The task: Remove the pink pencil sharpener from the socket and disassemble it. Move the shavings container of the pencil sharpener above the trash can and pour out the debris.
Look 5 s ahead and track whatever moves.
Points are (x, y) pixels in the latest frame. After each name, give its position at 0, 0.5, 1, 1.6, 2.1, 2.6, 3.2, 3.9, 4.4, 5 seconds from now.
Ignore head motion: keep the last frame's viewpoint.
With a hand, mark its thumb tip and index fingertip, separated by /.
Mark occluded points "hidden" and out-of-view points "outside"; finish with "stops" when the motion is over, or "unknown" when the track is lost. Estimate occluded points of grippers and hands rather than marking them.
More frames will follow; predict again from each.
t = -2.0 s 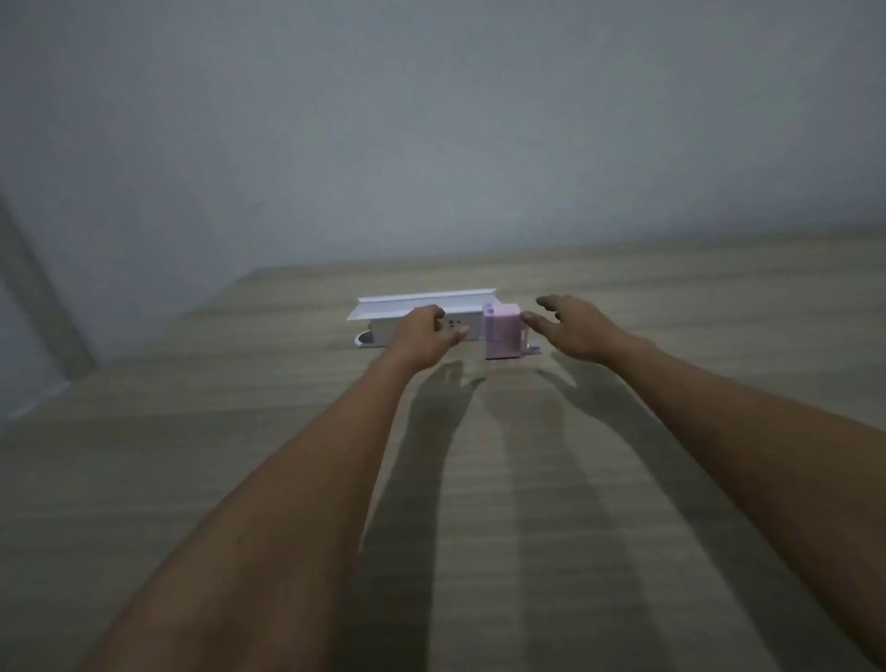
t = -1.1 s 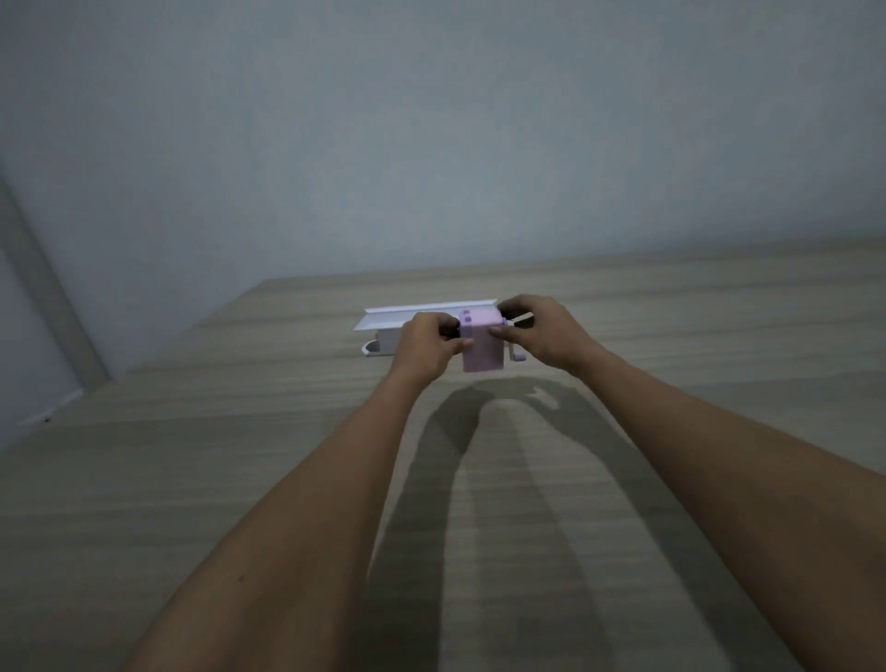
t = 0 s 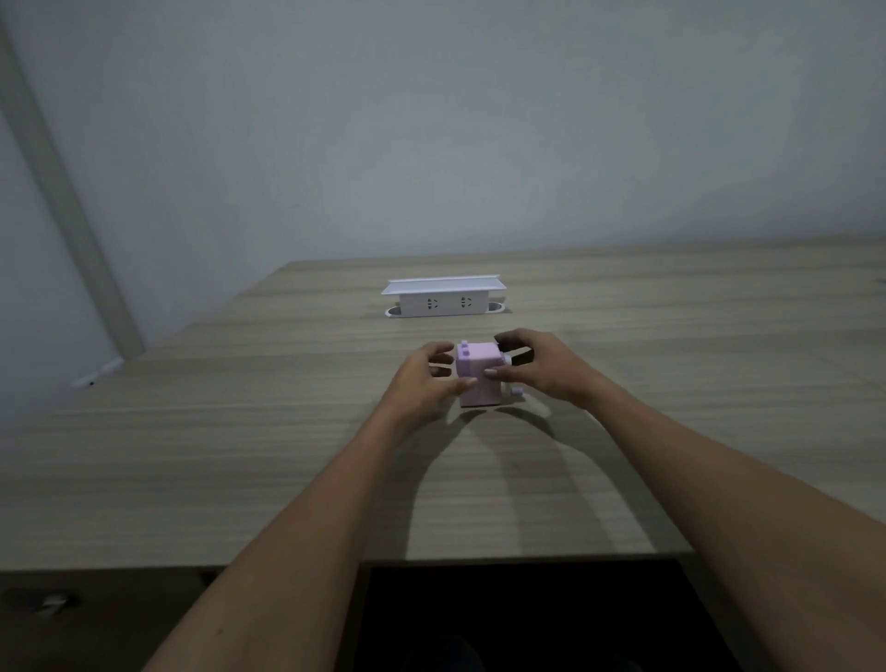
translucent pink shavings container: hidden (452, 383) (409, 358) (542, 266) (864, 308) outside outside outside outside outside
left hand: (474, 384)/(454, 349) (459, 406)/(441, 362) (402, 379)/(383, 339) (531, 294)/(512, 246) (853, 343)/(826, 308) outside outside outside outside outside
right hand: (490, 374)/(496, 340) (491, 381)/(488, 352) (474, 361)/(485, 318) (571, 292)/(565, 262) outside outside outside outside unknown

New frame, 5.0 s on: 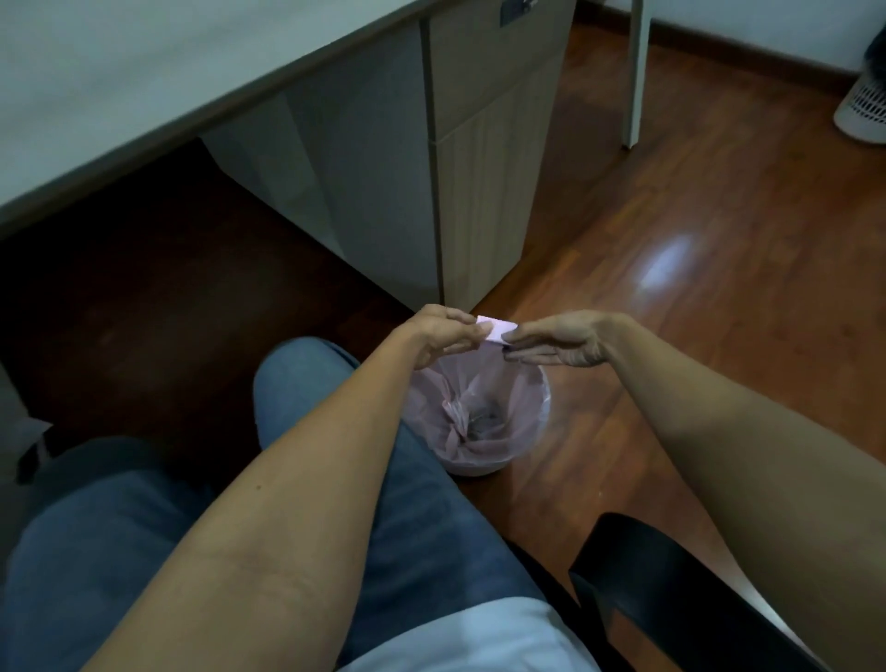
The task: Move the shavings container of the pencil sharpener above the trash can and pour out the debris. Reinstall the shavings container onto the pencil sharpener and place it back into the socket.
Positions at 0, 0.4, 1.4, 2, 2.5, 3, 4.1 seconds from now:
translucent pink shavings container: (496, 330) (475, 276) outside outside outside outside hidden
left hand: (489, 333)/(481, 334) (470, 301)/(463, 266) outside outside outside outside outside
right hand: (510, 333)/(505, 339) (490, 310)/(490, 278) outside outside outside outside outside

